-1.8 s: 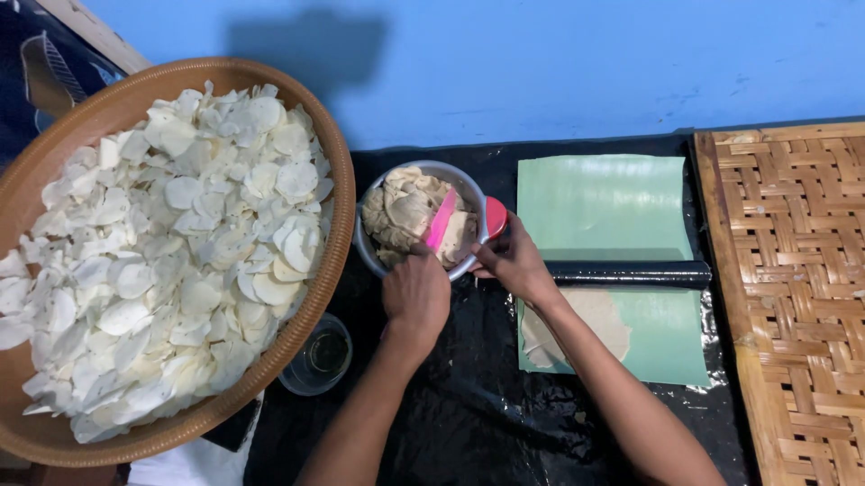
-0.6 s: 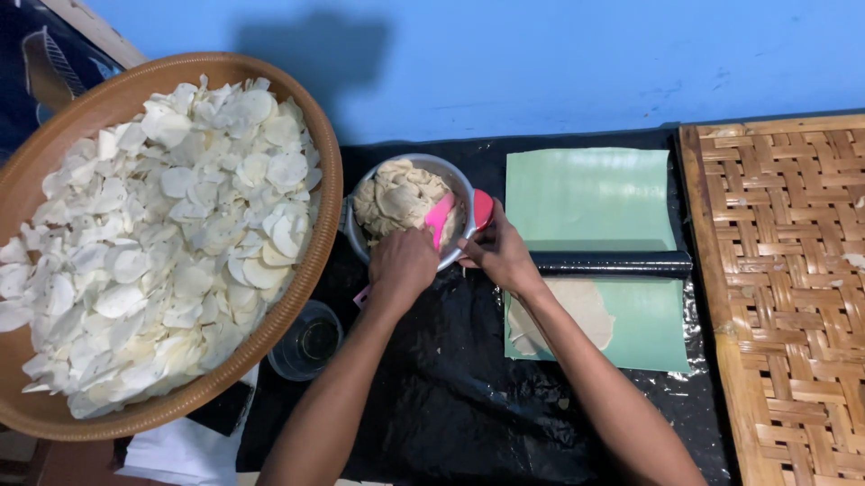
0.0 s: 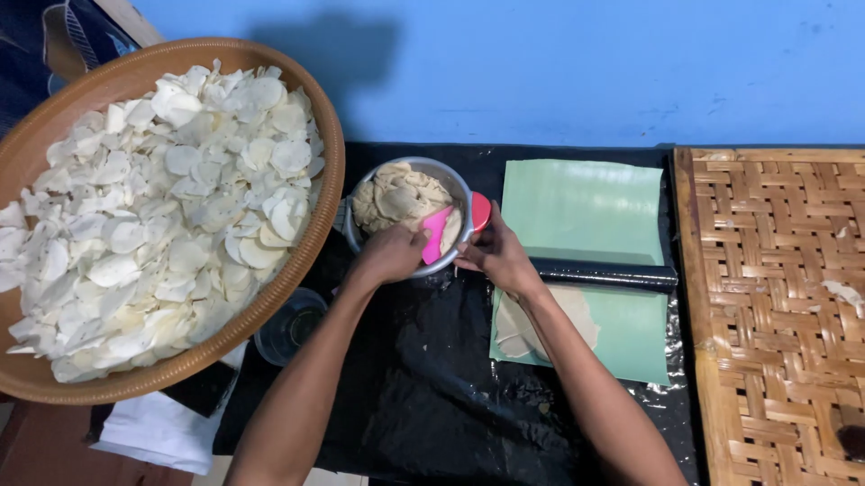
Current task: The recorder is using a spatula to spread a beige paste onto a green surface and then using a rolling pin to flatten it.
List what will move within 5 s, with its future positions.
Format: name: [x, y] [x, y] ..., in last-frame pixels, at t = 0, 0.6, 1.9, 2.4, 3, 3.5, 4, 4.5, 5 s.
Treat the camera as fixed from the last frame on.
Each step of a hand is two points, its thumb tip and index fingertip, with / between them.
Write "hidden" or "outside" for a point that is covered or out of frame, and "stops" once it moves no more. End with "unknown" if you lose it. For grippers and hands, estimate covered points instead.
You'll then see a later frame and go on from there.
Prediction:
pink spatula: [432, 236] [457, 248] [567, 345] [559, 327] [542, 330] [544, 346] [541, 343] [555, 331] [570, 351]
black rolling pin: [574, 273] [574, 273] [558, 265] [552, 258] stops
portion of beige dough: [450, 229] [492, 227] [609, 326] [608, 324] [587, 329] [573, 323] [582, 333] [584, 330] [559, 322]
left hand: [426, 230]/[411, 246] [449, 255]/[436, 286] [543, 353]/[581, 324] [551, 345]/[564, 309] [525, 339]/[551, 312] [530, 375]/[566, 333] [536, 387]/[553, 328] [552, 362]/[559, 319] [579, 404]/[574, 342]
right hand: [460, 244]/[487, 200] [553, 250]/[553, 212] [634, 273]/[646, 241] [663, 354]/[683, 332] [628, 361]/[649, 333] [613, 358]/[637, 329] [612, 357]/[635, 329] [610, 357]/[632, 329] [612, 367]/[626, 328]

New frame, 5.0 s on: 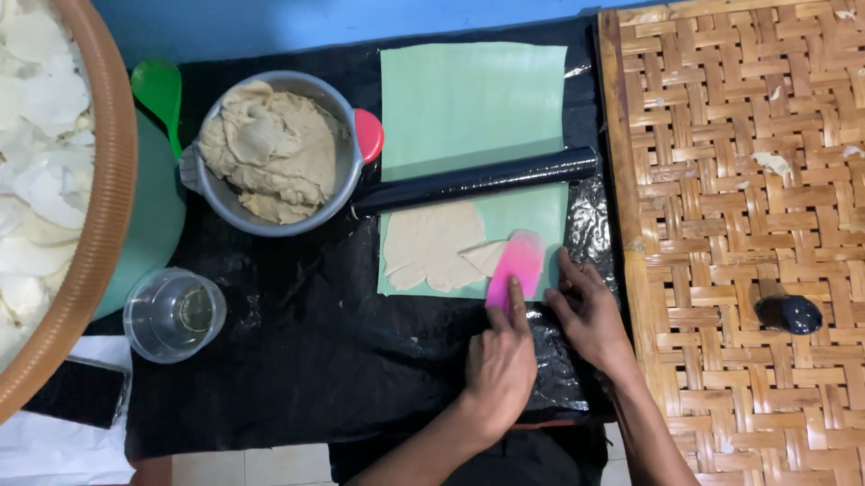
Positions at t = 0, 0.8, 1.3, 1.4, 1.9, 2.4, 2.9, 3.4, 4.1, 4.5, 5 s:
pink spatula: [508, 281] [485, 275] [263, 173] [256, 169] [250, 184] [269, 231] stops
black rolling pin: [473, 182] [473, 182] [473, 182] [473, 182] [473, 182] [481, 226] [489, 284] [493, 246] [484, 289] [486, 302] [490, 277]
left hand: [516, 341]/[505, 279] [481, 329]/[475, 274] [257, 235]/[236, 184] [247, 230]/[239, 192] [279, 237]/[232, 200] [463, 252]/[462, 195] [483, 299]/[473, 250] [496, 213]/[476, 163] [468, 306]/[470, 267] [468, 317]/[474, 285] [497, 270]/[468, 217]
right hand: [547, 295]/[559, 251] [548, 299]/[560, 257] [547, 302]/[557, 258] [547, 301]/[558, 258] [560, 202]/[547, 145] [556, 257]/[564, 208] [566, 300]/[564, 244] [557, 204]/[570, 161] [545, 308]/[560, 261] [556, 325]/[560, 284] [547, 268]/[564, 219]

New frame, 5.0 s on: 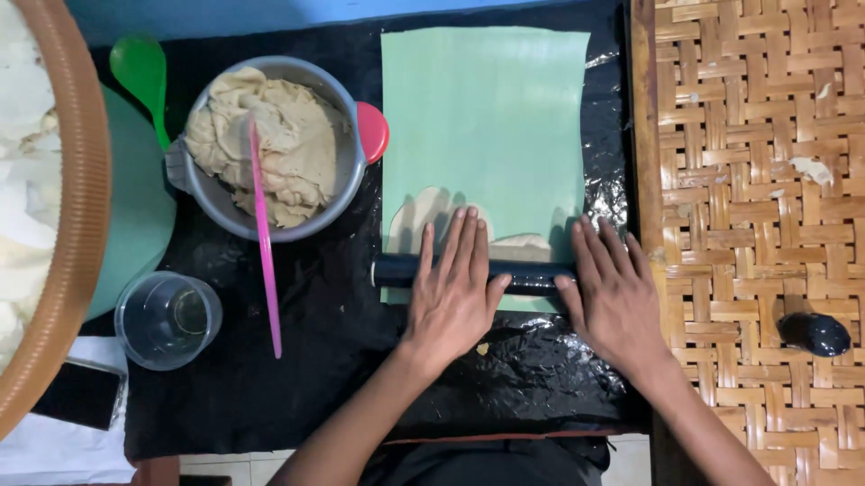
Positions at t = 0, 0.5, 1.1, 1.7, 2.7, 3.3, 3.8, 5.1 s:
black rolling pin: [497, 277] [502, 241] [493, 268] [500, 207] [503, 196] [487, 316] [483, 314] [483, 233]
green plastic sheet: [482, 169] [482, 169] [482, 169] [482, 169] [471, 167] [463, 216] stops
left hand: [507, 278]/[477, 220] [509, 198]/[480, 141] [488, 284]/[468, 233] [500, 154]/[470, 97] [487, 232]/[479, 187] [475, 345]/[467, 299] [482, 329]/[464, 273] [489, 188]/[458, 132]
right hand: [560, 276]/[580, 224] [572, 195]/[591, 152] [558, 275]/[576, 232] [563, 144]/[580, 102] [564, 294]/[574, 263] [630, 328]/[646, 299] [558, 312]/[575, 264] [536, 184]/[552, 134]

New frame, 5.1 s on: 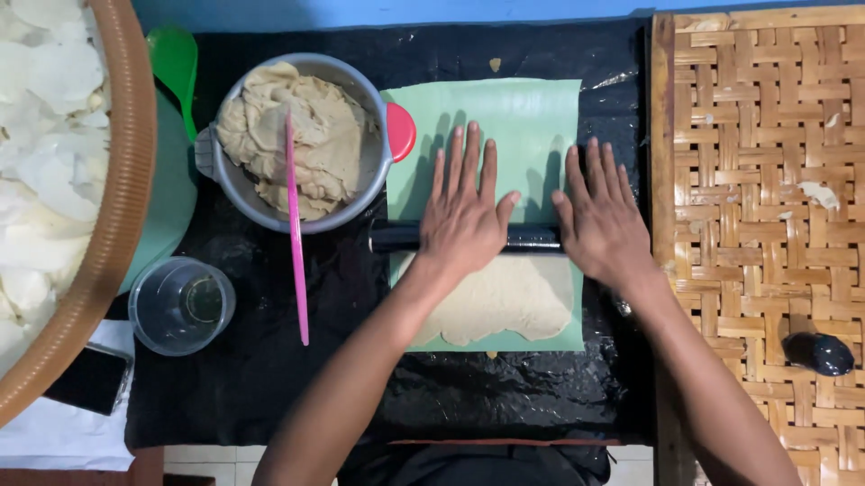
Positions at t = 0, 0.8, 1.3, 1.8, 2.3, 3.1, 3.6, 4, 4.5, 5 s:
pink spatula: [296, 227] [296, 227] [271, 205] [296, 191] [328, 179] [315, 229] [434, 286] [455, 265] [461, 276] [450, 274]
black rolling pin: [503, 239] [504, 230] [504, 230] [504, 230] [504, 230] [504, 230] [501, 204] [501, 199] stops
left hand: [514, 195]/[487, 140] [341, 231]/[294, 209] [277, 249]/[267, 240] [300, 208]/[306, 223] [330, 188]/[334, 221] [324, 217]/[321, 253] [426, 302]/[428, 307] [442, 292]/[464, 248] [445, 306]/[468, 259] [446, 304]/[455, 259]
right hand: [559, 194]/[576, 148] [562, 111]/[570, 107] [389, 151]/[412, 109] [391, 151]/[412, 110] [392, 152]/[410, 111] [441, 169]/[459, 127] [550, 192]/[551, 151] [546, 175]/[550, 138] stops

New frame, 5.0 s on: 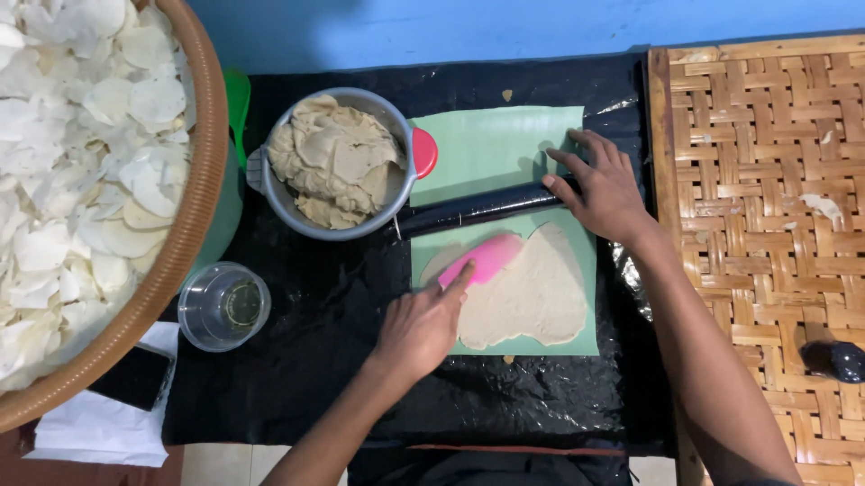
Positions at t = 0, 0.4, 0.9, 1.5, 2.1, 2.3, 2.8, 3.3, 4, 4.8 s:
pink spatula: [462, 270] [456, 266] [463, 276] [318, 210] [346, 235] stops
black rolling pin: [507, 203] [507, 200] [508, 201] [506, 217] [507, 224] [506, 249] [511, 251] [514, 229] [507, 272] [514, 285]
green plastic sheet: [501, 227] [501, 227] [501, 227] [501, 227] [501, 227] [501, 227] [501, 227] [496, 218] [484, 250] [477, 232]
left hand: [458, 299]/[467, 259] [441, 303]/[465, 251] [457, 308]/[473, 260] [322, 231]/[307, 197] [464, 244]/[459, 199] [472, 273]/[470, 235] [485, 254]/[467, 210] [500, 227]/[482, 195] [480, 300]/[476, 261] [499, 268]/[473, 217]
right hand: [546, 182]/[550, 152] [546, 183]/[551, 150] [546, 183]/[552, 151] [541, 209]/[543, 174] [552, 241]/[559, 197] [542, 268]/[547, 224] [540, 251]/[549, 202] [533, 146]/[538, 91] [543, 183]/[518, 131] [546, 261]/[551, 219]

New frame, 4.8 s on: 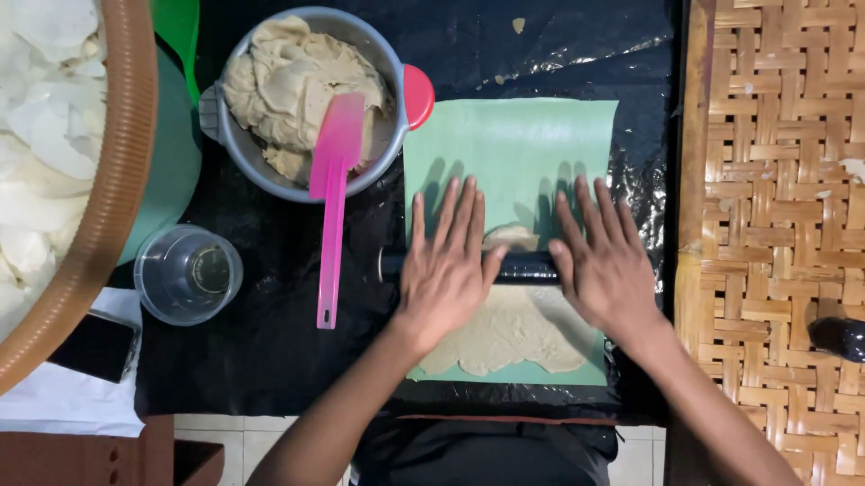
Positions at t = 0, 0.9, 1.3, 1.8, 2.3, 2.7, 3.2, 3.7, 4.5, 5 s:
black rolling pin: [518, 267] [515, 247] [509, 220] [508, 235] [511, 190] [516, 163] [517, 156] [516, 179] [518, 182] [521, 235]
left hand: [502, 249]/[474, 190] [504, 221]/[478, 167] [499, 196]/[479, 151] [471, 260]/[477, 214] [504, 168]/[478, 117] [498, 185]/[484, 142] [495, 186]/[479, 140] [476, 212]/[487, 158] [501, 167]/[473, 117] [468, 274]/[481, 222]
right hand: [556, 242]/[564, 193] [546, 223]/[563, 172] [546, 164]/[568, 116] [529, 259]/[548, 218] [533, 159]/[542, 108] [556, 78]/[572, 53] [555, 104]/[581, 73] [552, 166]/[577, 112] [566, 142]/[585, 91] [570, 259]/[590, 209]

